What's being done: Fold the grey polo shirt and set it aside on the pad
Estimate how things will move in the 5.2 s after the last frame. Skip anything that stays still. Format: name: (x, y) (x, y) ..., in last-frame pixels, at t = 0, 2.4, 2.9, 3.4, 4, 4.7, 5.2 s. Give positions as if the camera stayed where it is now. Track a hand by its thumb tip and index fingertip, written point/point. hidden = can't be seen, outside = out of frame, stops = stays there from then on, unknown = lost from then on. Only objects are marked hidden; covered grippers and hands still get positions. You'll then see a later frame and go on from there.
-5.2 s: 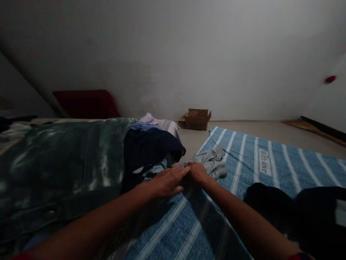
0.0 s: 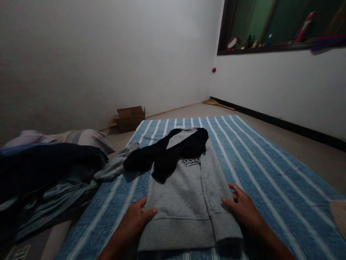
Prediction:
grey sweatshirt with black sleeves: (184, 182) hidden (183, 175) (183, 175) (175, 170) stops
left hand: (158, 205)/(157, 202) (158, 187)/(155, 179) (161, 173)/(155, 167) (162, 171)/(161, 164) (149, 164)/(150, 158) (127, 151)/(130, 152) (134, 150)/(135, 152)

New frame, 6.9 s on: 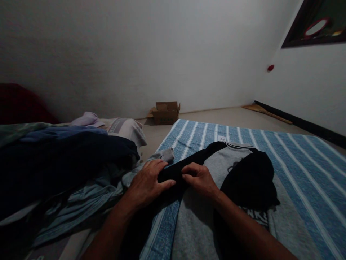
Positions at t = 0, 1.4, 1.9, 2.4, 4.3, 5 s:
grey sweatshirt with black sleeves: (223, 204) (224, 204) (224, 205) (225, 205) (221, 200) (215, 198)
left hand: (172, 182)/(169, 168) (182, 184)/(180, 183) (183, 185)/(180, 183) (181, 186)/(180, 183) (159, 167)/(159, 169) unknown
right hand: (184, 176)/(181, 175) (187, 177)/(182, 181) (185, 180)/(181, 183) (186, 182)/(182, 183) (302, 156)/(298, 159) (204, 149)/(202, 148)

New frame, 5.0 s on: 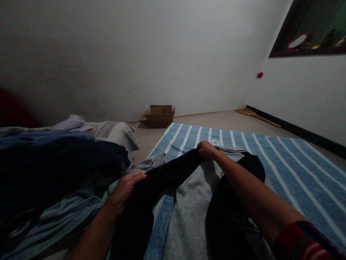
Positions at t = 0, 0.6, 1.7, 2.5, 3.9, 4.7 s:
grey sweatshirt with black sleeves: (210, 206) (210, 206) (210, 206) (215, 211) (225, 222) (230, 240)
right hand: (199, 154)/(196, 154) (198, 151)/(196, 146) (183, 164)/(187, 153) (236, 183)/(233, 178) outside/(257, 248) outside/(258, 250)

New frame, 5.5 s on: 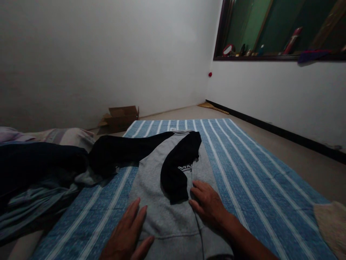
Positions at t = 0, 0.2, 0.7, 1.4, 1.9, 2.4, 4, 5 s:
left hand: (145, 235)/(146, 210) (133, 232)/(127, 214) (128, 231)/(129, 210) (170, 192)/(175, 194) (173, 196)/(181, 184) (166, 184)/(169, 184) (136, 128)/(135, 128) (196, 221)/(202, 217)
right hand: (193, 202)/(190, 195) (194, 201)/(191, 195) (194, 201)/(191, 195) (194, 201)/(189, 194) (194, 200)/(189, 194) (194, 200)/(190, 195) (190, 162)/(190, 161) (200, 185)/(197, 187)

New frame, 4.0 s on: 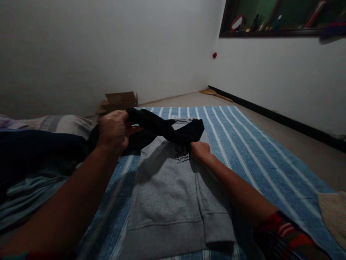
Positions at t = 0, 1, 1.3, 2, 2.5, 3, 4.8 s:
left hand: (132, 114)/(131, 115) (199, 209)/(205, 205) (200, 220)/(204, 201) outside/(210, 217) (201, 259)/(213, 230) (194, 247)/(204, 233) (138, 227)/(139, 224)
right hand: (192, 151)/(191, 150) (203, 174)/(199, 177) (209, 169)/(204, 174) (199, 173)/(195, 173) (195, 179)/(193, 180) (196, 179)/(194, 179) (196, 182)/(191, 174)

